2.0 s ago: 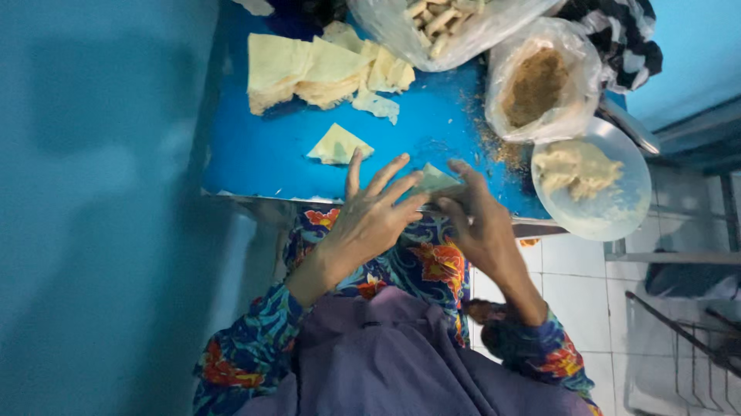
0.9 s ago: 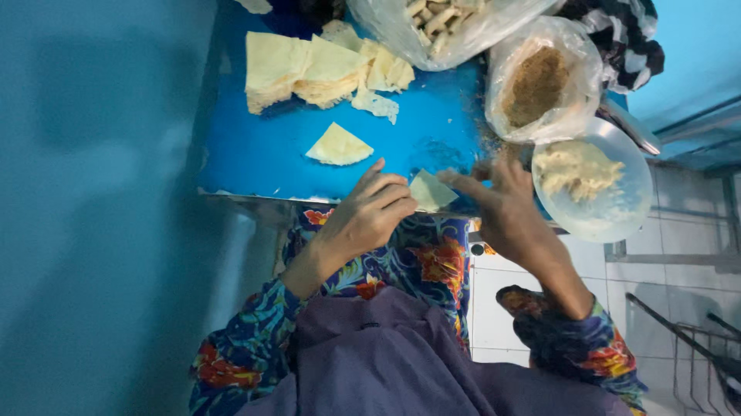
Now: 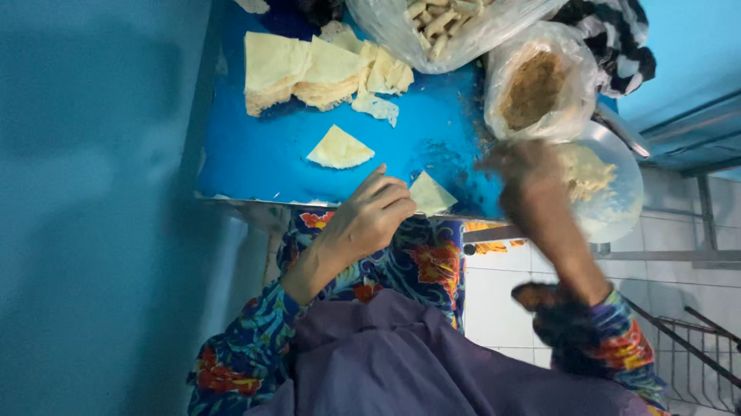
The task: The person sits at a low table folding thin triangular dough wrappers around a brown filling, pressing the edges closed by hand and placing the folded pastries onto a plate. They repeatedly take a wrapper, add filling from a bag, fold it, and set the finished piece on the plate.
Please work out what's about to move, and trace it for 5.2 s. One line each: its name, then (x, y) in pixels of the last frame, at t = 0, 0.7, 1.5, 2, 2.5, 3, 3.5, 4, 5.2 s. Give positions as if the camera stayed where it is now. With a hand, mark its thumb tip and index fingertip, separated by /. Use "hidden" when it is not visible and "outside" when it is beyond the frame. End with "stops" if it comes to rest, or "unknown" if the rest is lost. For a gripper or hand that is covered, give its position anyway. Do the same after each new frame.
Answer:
triangular dough wrapper: (430, 194) (430, 194) (421, 186) (422, 193) (423, 195) (421, 191) (419, 185) (421, 186) (416, 169)
left hand: (404, 211)/(412, 210) (407, 213)/(411, 211) (410, 211)/(409, 207) (409, 206)/(405, 204) (402, 214)/(412, 202) (412, 216)/(419, 205) (408, 198)/(416, 187) (408, 183)/(409, 187) (366, 151)/(350, 127)
right hand: (513, 182)/(479, 164) (514, 105)/(529, 65) (422, 208)/(420, 190) (443, 215)/(442, 199) (447, 208)/(448, 195) (443, 216)/(445, 187) (432, 198)/(428, 162) (430, 185)/(424, 145) (428, 177)/(421, 133)

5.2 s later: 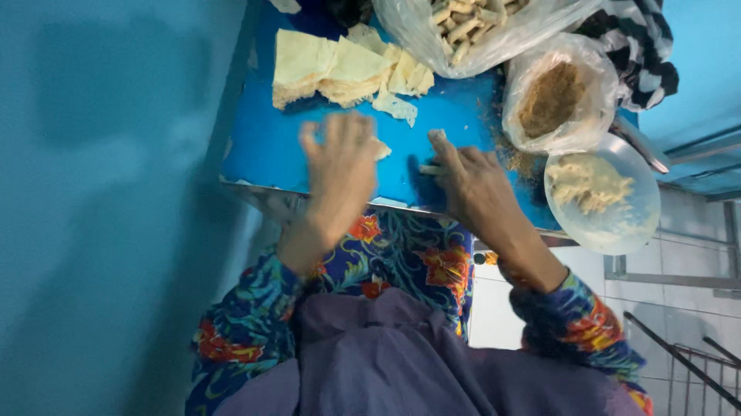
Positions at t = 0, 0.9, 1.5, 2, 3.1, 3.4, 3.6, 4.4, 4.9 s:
triangular dough wrapper: hidden (431, 175) (441, 174) (436, 190) (447, 205) stops
thin stack of triangular dough wrappers: (381, 149) (429, 178) (435, 176) (354, 140) stops
left hand: (383, 149)/(369, 126) (429, 167)/(430, 142) (431, 179)/(429, 156) (415, 201)/(420, 173) (419, 214)/(430, 205) stops
right hand: (442, 179)/(438, 135) (443, 178)/(458, 140) (444, 183)/(465, 146) (453, 209)/(460, 167) (477, 203)/(460, 146) (507, 222)/(468, 164) (517, 220)/(470, 172) (476, 209)/(459, 147) (478, 217)/(454, 187)

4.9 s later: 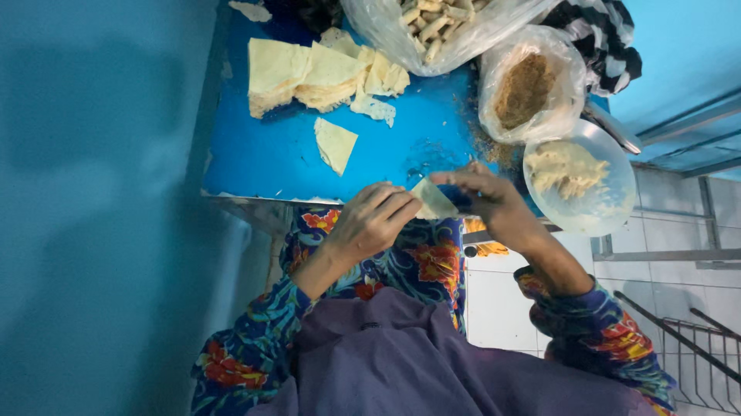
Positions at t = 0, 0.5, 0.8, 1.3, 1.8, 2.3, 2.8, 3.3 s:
right hand: (464, 211)/(437, 183) (452, 191)/(438, 160) (492, 208)/(470, 183) (589, 196)/(565, 184) (465, 204)/(444, 182) (507, 85)/(511, 69) (495, 106)/(513, 86) (437, 226)/(439, 204)

